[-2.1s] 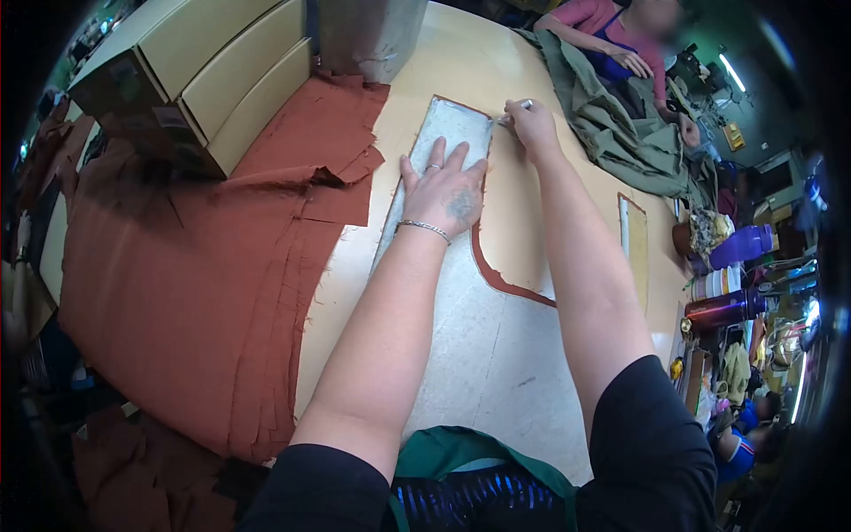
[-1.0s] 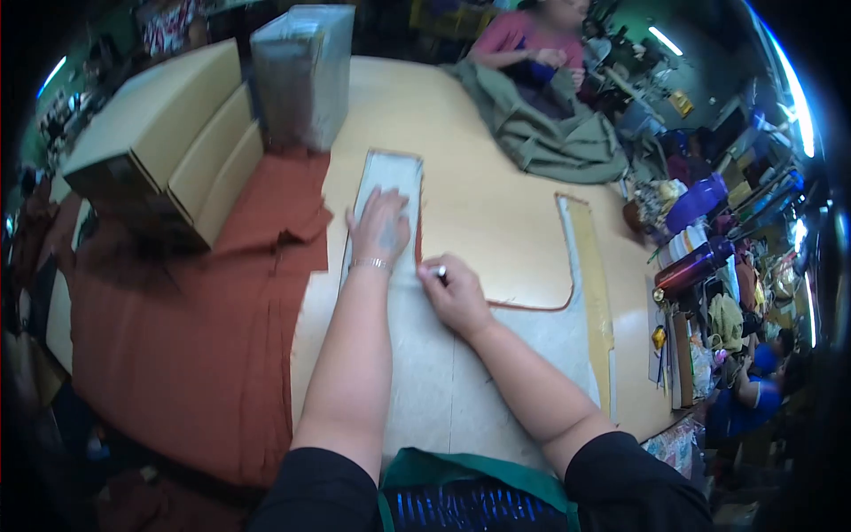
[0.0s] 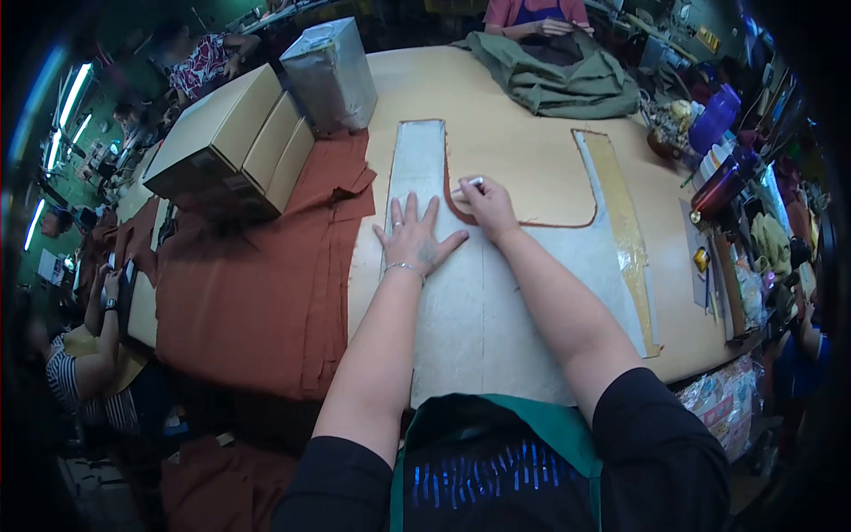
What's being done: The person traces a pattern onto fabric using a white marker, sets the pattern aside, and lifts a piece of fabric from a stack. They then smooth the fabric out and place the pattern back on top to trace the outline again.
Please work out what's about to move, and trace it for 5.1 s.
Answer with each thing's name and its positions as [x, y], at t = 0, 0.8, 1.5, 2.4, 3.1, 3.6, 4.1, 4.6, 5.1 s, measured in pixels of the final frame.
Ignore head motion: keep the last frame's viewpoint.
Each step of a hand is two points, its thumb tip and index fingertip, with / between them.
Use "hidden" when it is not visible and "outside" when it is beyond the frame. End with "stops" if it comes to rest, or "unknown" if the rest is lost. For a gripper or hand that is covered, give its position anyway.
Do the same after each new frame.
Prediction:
white marker: [473, 184] [499, 213] [623, 209] [595, 159] [585, 120] [610, 127] [626, 138] stops
grey pattern template with yellow tape: [499, 299] [499, 299] [517, 306] [519, 280] stops
left hand: [464, 238]/[430, 198] [466, 240]/[432, 200] [465, 237]/[444, 206] [607, 303]/[609, 271] [605, 298]/[609, 269] [605, 298]/[609, 269] [605, 301]/[609, 270] [606, 286]/[606, 262] [625, 226]/[618, 195]
right hand: [462, 182]/[458, 185] [491, 218]/[492, 220] [622, 200]/[616, 213] [589, 165]/[591, 166] [578, 119]/[582, 126] [602, 125]/[607, 129] [620, 134]/[620, 141] stops

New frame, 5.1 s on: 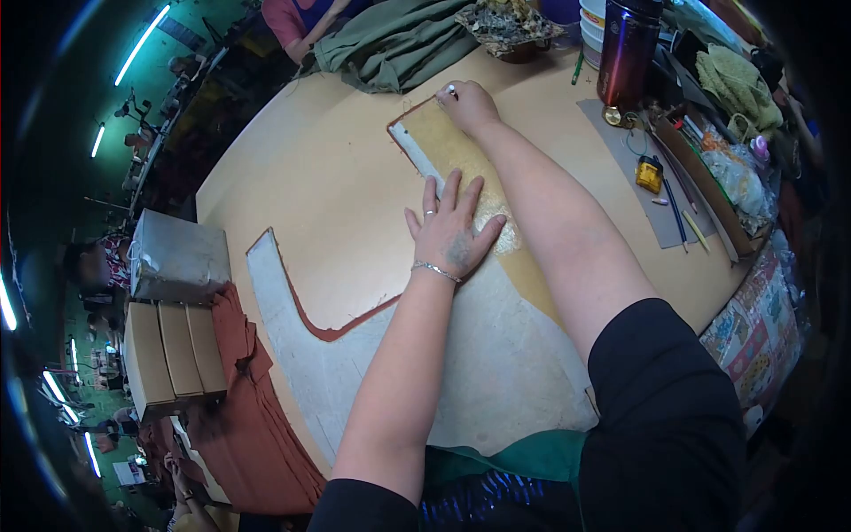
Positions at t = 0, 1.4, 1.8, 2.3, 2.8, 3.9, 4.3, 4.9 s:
white marker: [451, 90] [566, 309] [618, 323] [615, 415] [587, 433] [329, 467] [337, 464] [386, 501]
grey pattern template with yellow tape: [459, 352] [459, 352] [459, 352] [442, 351] [435, 346] [427, 360] stops
rust-red fabric piece: [328, 335] [328, 335] [328, 335] [320, 355] [320, 371] [501, 476] stops
left hand: [502, 222]/[473, 182] [351, 485]/[329, 472] [335, 474]/[317, 459] [418, 494]/[414, 482] [411, 484]/[408, 477] [325, 447]/[311, 431] [325, 446]/[310, 430] [377, 476]/[341, 451]
right hand: [437, 94]/[447, 97] [563, 306]/[557, 298] [622, 320]/[614, 306] [608, 426]/[612, 417] [581, 436]/[576, 422] [324, 475]/[333, 465] [332, 475]/[343, 465] [385, 509]/[384, 501]

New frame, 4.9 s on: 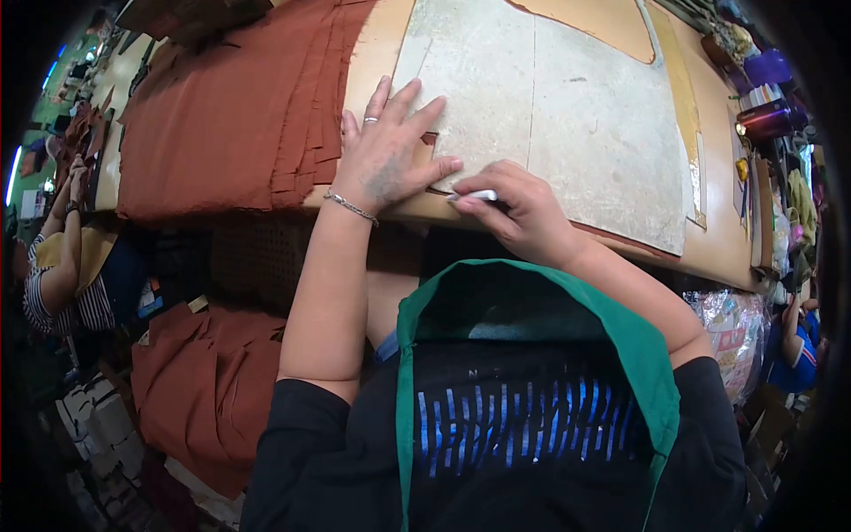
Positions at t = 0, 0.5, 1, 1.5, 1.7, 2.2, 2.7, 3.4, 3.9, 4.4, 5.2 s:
white marker: [475, 196] [541, 208] [751, 288] [715, 170] [712, 168] [731, 183] stops
grey pattern template with yellow tape: [565, 113] [565, 113] [565, 113] [574, 106] [574, 110] [600, 127] [601, 129] [597, 139] stops
rust-red fabric piece: [625, 243] [625, 243] [625, 243] [625, 243] [625, 243] [461, 64] [481, 49] [93, 380] [181, 506] stops
left hand: [456, 166]/[438, 101] [453, 167]/[442, 102] [454, 144]/[439, 91] [411, 71]/[391, 73] [415, 76]/[401, 64] [439, 96]/[398, 79] [474, 74]/[454, 76] [68, 352]/[68, 340] [214, 448]/[214, 447] [268, 124]/[247, 118] [275, 107]/[270, 110]
right hand: [461, 210]/[466, 197] [532, 216]/[535, 208] [758, 283]/[751, 279] [710, 162]/[711, 172] [703, 159]/[705, 169] [726, 178]/[730, 179] stops

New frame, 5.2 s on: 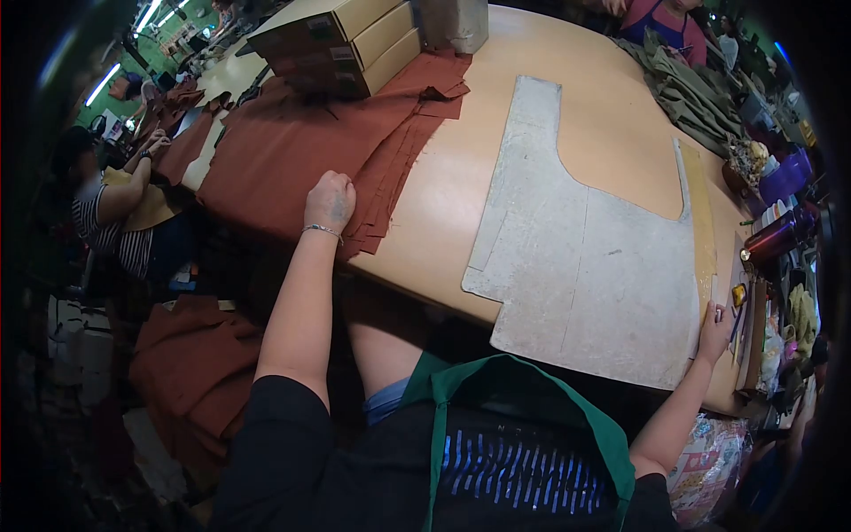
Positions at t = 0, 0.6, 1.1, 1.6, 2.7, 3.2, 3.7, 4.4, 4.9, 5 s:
white marker: [718, 314] [718, 314] [725, 318] [722, 326] [706, 340] [700, 338] [703, 334] [702, 341] [722, 346] hidden
grey pattern template with yellow tape: [598, 269] [599, 266] [635, 308] [685, 236] stops
rust-red fabric piece: [293, 160] [292, 131] [441, 238] [568, 285] [581, 291] [588, 254] [582, 261] [569, 259] [576, 281] [583, 299]
left hand: [351, 183]/[347, 184] [293, 144]/[292, 150] [640, 242]/[629, 247] [548, 301]/[553, 276] [504, 204]/[467, 201] [553, 122]/[537, 113] [517, 242]/[497, 214] [480, 207]/[468, 216] [469, 270]/[479, 259] [417, 252]/[451, 232]
right hand: [713, 301]/[716, 308] [713, 303]/[715, 309] [721, 303]/[726, 305] [719, 302]/[714, 312] [697, 321]/[719, 320] [702, 324]/[716, 319] [701, 322]/[710, 320] [696, 333]/[696, 335] [712, 340]/[712, 338] [747, 359]/[745, 353]

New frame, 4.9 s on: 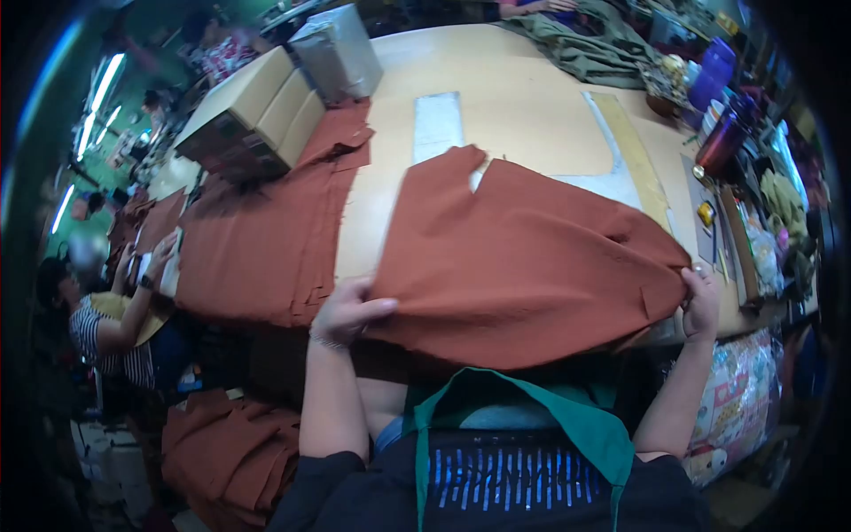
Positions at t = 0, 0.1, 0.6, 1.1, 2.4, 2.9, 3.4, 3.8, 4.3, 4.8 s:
white marker: [699, 273] hidden hidden hidden [630, 243] [607, 205] [590, 139] [585, 132] [669, 204] hidden
grey pattern template with yellow tape: [601, 186] [601, 186] [601, 186] [601, 186] [601, 186] [601, 186] [601, 186] [601, 186] [566, 334] [632, 325]
rust-red fabric piece: [519, 273] [526, 287] outside [489, 204] [498, 227] [492, 217] [491, 212] [493, 217] [503, 215] [495, 240]
left hand: [391, 302]/[404, 289] [332, 304]/[357, 277] outside [364, 193]/[385, 187] [377, 237]/[358, 219] [502, 267]/[489, 227] [508, 268]/[496, 229] unknown
right hand: [687, 272]/[686, 270] [731, 275]/[725, 270] [729, 25]/[711, 17] [642, 175]/[638, 177] [621, 243]/[632, 243] [608, 207]/[610, 211] [590, 141]/[591, 140] [586, 133]/[584, 124] [671, 206]/[671, 204] [670, 224]/[665, 232]

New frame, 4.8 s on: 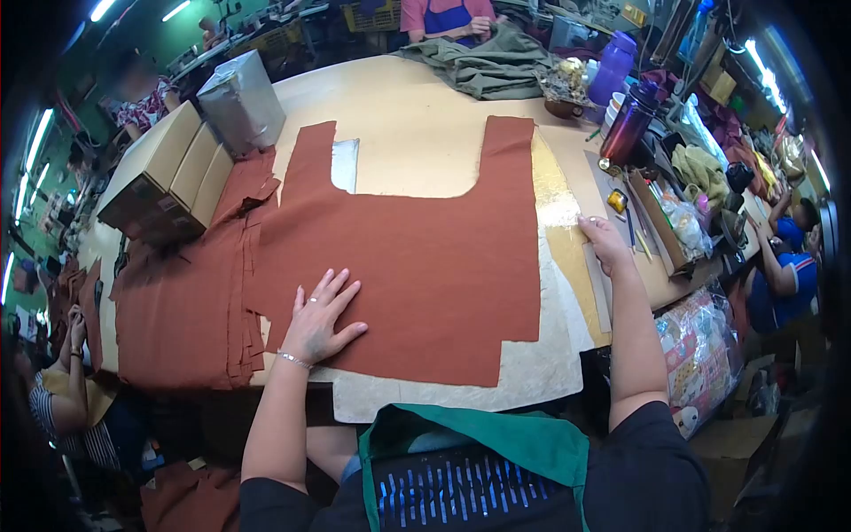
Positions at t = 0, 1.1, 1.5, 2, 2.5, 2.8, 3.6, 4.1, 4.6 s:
grey pattern template with yellow tape: [552, 326] [614, 160] [578, 194] [621, 184] [619, 180] [616, 169] [634, 177] [636, 179] [632, 172]
rust-red fabric piece: [406, 273] [402, 280] [376, 281] [393, 277] [391, 264] [397, 265] [441, 276] [453, 263] [444, 270]
left hand: [365, 330]/[355, 286] [400, 378]/[431, 334] [438, 364]/[461, 322] [466, 346]/[473, 301] [462, 307]/[466, 263] [515, 337]/[497, 290] [452, 168]/[433, 160] [453, 139]/[439, 139] [485, 215]/[469, 189]
right hand: [579, 221]/[576, 229] [699, 155]/[698, 158] [672, 222]/[674, 219] [706, 242]/[710, 232] [697, 247]/[704, 242] [693, 252]/[697, 249] [694, 256]/[698, 253] [697, 261]/[705, 254] [691, 260]/[697, 254]

